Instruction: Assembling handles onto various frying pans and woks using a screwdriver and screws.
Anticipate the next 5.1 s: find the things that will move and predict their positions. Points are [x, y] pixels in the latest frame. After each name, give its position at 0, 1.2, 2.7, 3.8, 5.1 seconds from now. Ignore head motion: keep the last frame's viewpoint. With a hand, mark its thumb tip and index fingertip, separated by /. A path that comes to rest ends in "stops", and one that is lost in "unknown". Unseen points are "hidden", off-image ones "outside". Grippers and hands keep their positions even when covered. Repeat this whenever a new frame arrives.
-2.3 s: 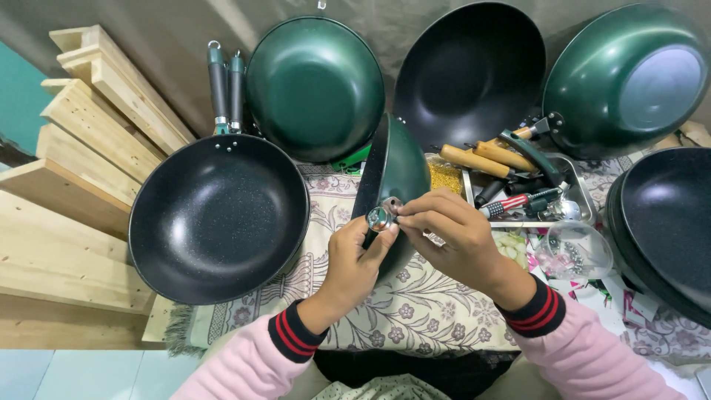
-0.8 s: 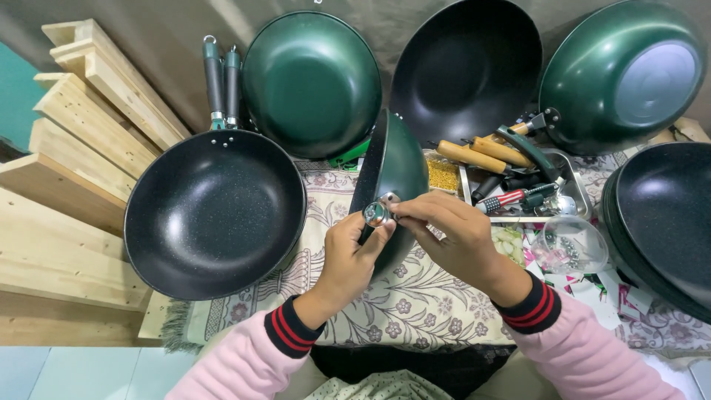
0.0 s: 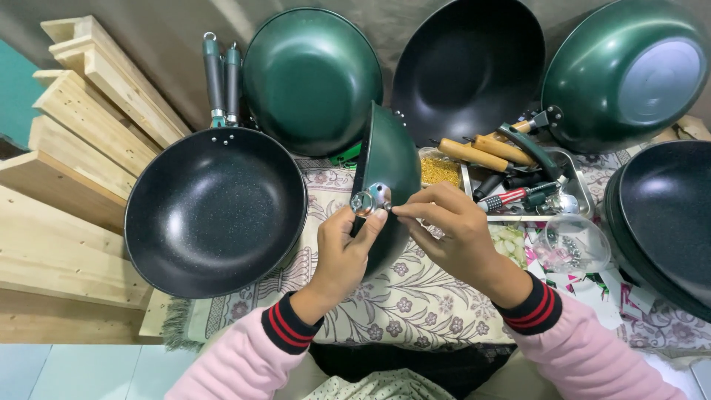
pan handle with chrome ring and bracket: [364, 204] [376, 211] stops
left hand: [388, 202]/[385, 230] [387, 215]/[388, 237] [378, 218]/[384, 239] [379, 211]/[389, 237] [380, 211]/[387, 236]

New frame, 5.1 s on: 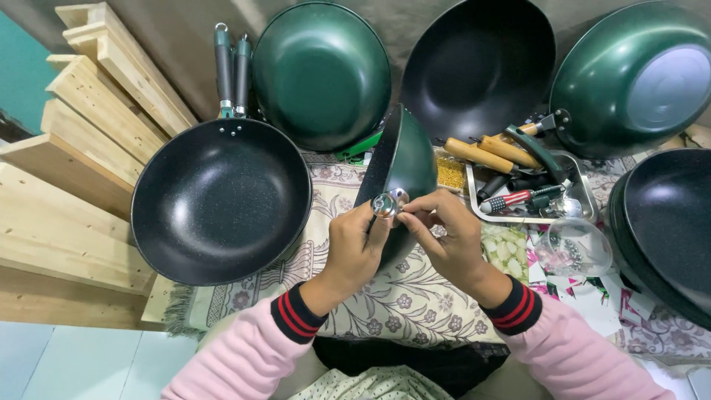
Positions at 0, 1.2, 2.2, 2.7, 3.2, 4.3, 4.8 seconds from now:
green wok with dark interior: [402, 172] [403, 179] [407, 183] [408, 184] [407, 183] [400, 196] [404, 195]
left hand: [388, 204]/[393, 230] [387, 209]/[390, 235] [393, 212]/[395, 238] [396, 211]/[398, 240] [393, 213]/[395, 238] [378, 210]/[373, 232] [377, 206]/[373, 238]
right hand: [403, 212]/[404, 205] [408, 217]/[396, 216] [410, 215]/[404, 214] [409, 221]/[413, 217] [410, 216]/[403, 213] [529, 201]/[529, 201] [567, 240]/[570, 238]

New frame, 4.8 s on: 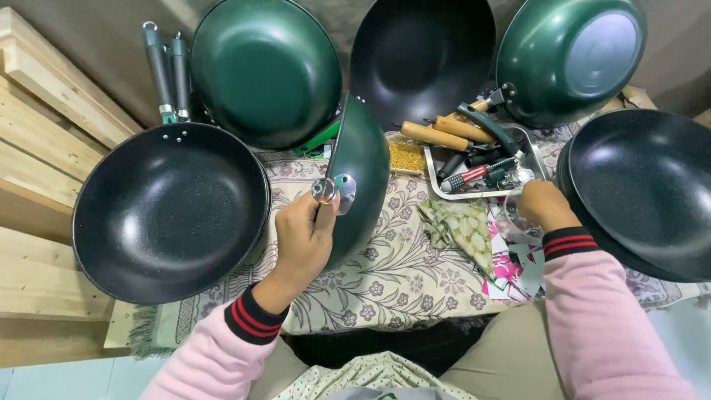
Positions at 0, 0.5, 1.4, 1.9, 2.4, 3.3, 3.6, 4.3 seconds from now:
green wok with dark interior: [358, 178] [357, 180] [356, 177] [352, 169] [358, 179] [363, 196] [360, 192] [354, 185]
pan handle with chrome ring and bracket: [327, 191] [328, 194] [335, 196] [338, 191] [350, 210] [360, 200] [355, 193] [345, 179]
left hand: [330, 191]/[333, 225] [330, 194]/[339, 226] [337, 194]/[340, 225] [337, 200]/[350, 213] [348, 205]/[338, 231] [355, 195]/[345, 217] [350, 189]/[344, 212] [349, 172]/[342, 203]
right hand: [528, 206]/[531, 203] [526, 198]/[532, 198] [521, 199]/[524, 202] [512, 202]/[529, 194] [422, 136]/[431, 129] [365, 197]/[366, 200] [364, 195]/[364, 198] [346, 167]/[359, 173]

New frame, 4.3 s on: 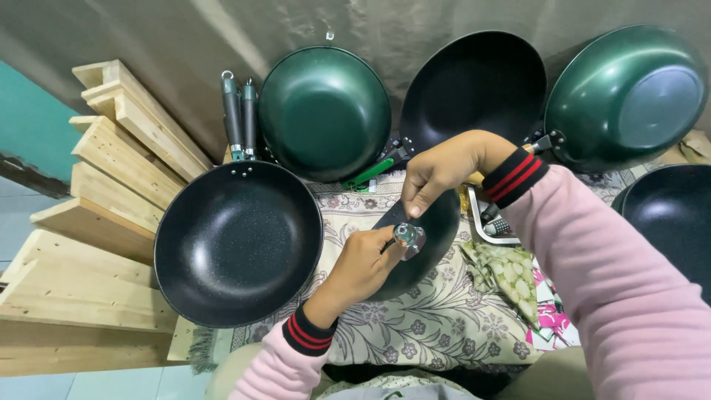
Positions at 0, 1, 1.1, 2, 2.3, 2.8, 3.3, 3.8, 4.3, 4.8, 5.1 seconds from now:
green wok with dark interior: [413, 242] [406, 230] [407, 213] [377, 209] [377, 213] [377, 212] [385, 212] [391, 211] [401, 203] stops
pan handle with chrome ring and bracket: [405, 236] [390, 220] [382, 219] [335, 207] [336, 210] [337, 211] [352, 212] [362, 217] [384, 228] [389, 231] [392, 234]
left hand: [410, 232]/[400, 256] [398, 221]/[397, 243] [390, 218]/[390, 243] [353, 213]/[363, 236] [353, 217]/[361, 241] [355, 219]/[358, 247] [365, 217]/[365, 248] [376, 222]/[363, 253] [398, 225]/[397, 253] [403, 229]/[407, 249] [407, 233]/[409, 253]
right hand: [404, 222]/[415, 227] [406, 196]/[404, 177] [440, 188]/[438, 165] [562, 246]/[562, 248] [557, 257]/[550, 254] [558, 255]/[559, 255] [560, 254]/[567, 255] [533, 225]/[537, 231] [414, 220]/[412, 212] [413, 220]/[408, 214] [412, 220]/[408, 217]

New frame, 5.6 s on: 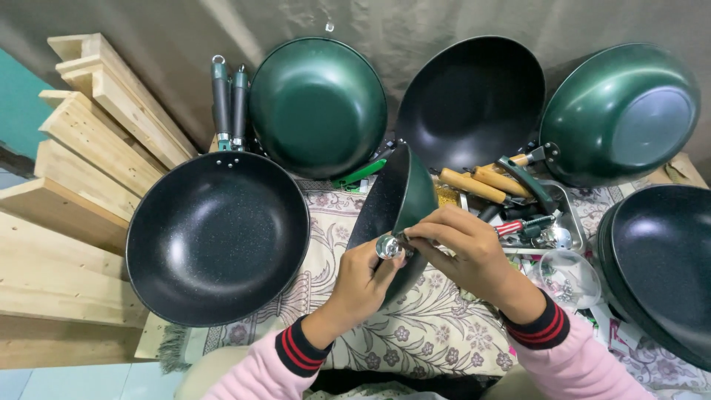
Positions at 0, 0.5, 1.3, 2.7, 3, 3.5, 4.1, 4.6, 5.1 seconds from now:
left hand: [403, 247]/[403, 268] [403, 247]/[402, 267] [405, 248]/[403, 267] [402, 246]/[401, 267] [391, 240]/[394, 261] [392, 238]/[392, 259] [393, 240]/[394, 261] [398, 244]/[399, 263] [400, 246]/[402, 264]

